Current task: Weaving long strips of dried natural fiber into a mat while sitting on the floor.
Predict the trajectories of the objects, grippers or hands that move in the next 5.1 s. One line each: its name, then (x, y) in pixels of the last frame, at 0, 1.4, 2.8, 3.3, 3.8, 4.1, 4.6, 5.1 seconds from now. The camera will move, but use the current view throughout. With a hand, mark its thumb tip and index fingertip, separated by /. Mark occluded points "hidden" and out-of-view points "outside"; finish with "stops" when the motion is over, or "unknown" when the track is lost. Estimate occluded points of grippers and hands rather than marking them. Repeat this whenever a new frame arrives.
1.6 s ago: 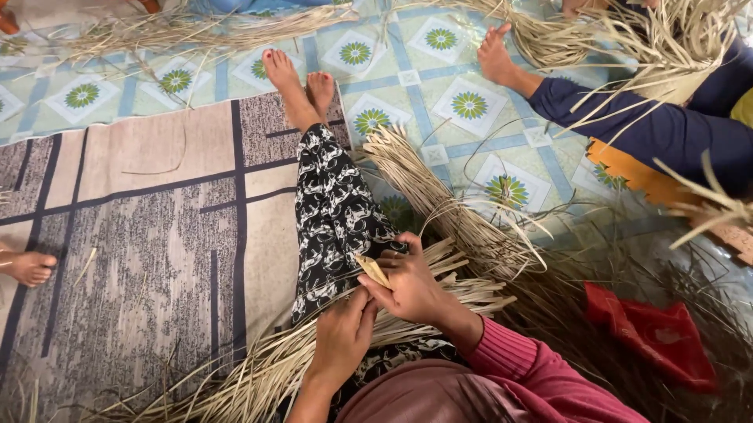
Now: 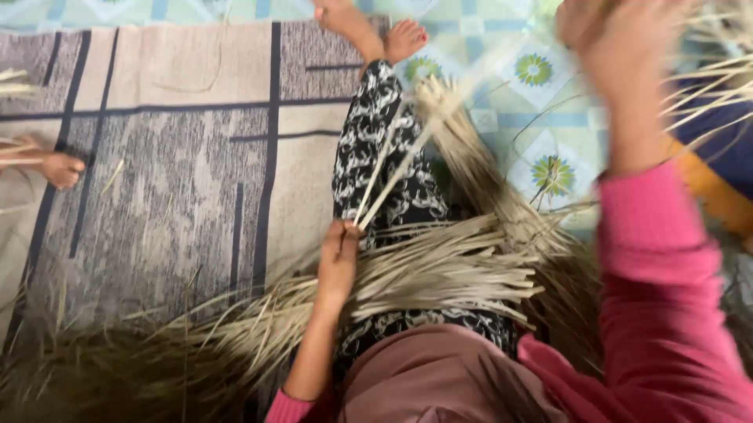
small flat bamboo scraping tool: hidden (390, 266) (388, 238) (509, 205) (498, 215) (499, 219) (510, 198) (518, 181)
single long pale fiber strip: (406, 159) (416, 204) (316, 213) (261, 308) (326, 273) hidden hidden hidden
bundle of flat dried fiber strips: (371, 282) (371, 282) (371, 282) (371, 282) (371, 282) (418, 243) (433, 261) (420, 267)
left hand: (349, 233)/(359, 233) (362, 273)/(368, 273) (351, 240)/(356, 230) unknown

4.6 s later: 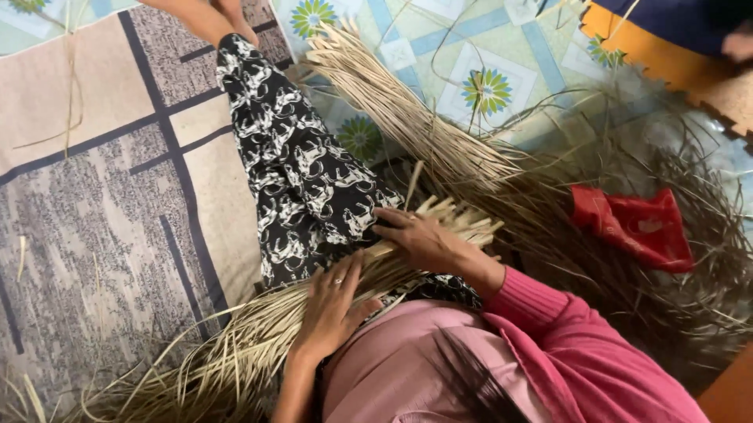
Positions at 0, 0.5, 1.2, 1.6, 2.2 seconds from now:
small flat bamboo scraping tool: (438, 149) (445, 122) (566, 80) (424, 132) (401, 119)
bundle of flat dried fiber strips: (353, 286) (343, 289) (344, 286) (321, 317) (232, 327)
left hand: (381, 297)/(362, 252) (379, 293)/(377, 261) (377, 291)/(370, 257) (364, 302)/(369, 278) (348, 300)/(349, 264)
right hand: (394, 249)/(378, 234) (440, 130)/(445, 139) (543, 84)/(547, 71) (423, 149)/(422, 144) (389, 136)/(406, 127)

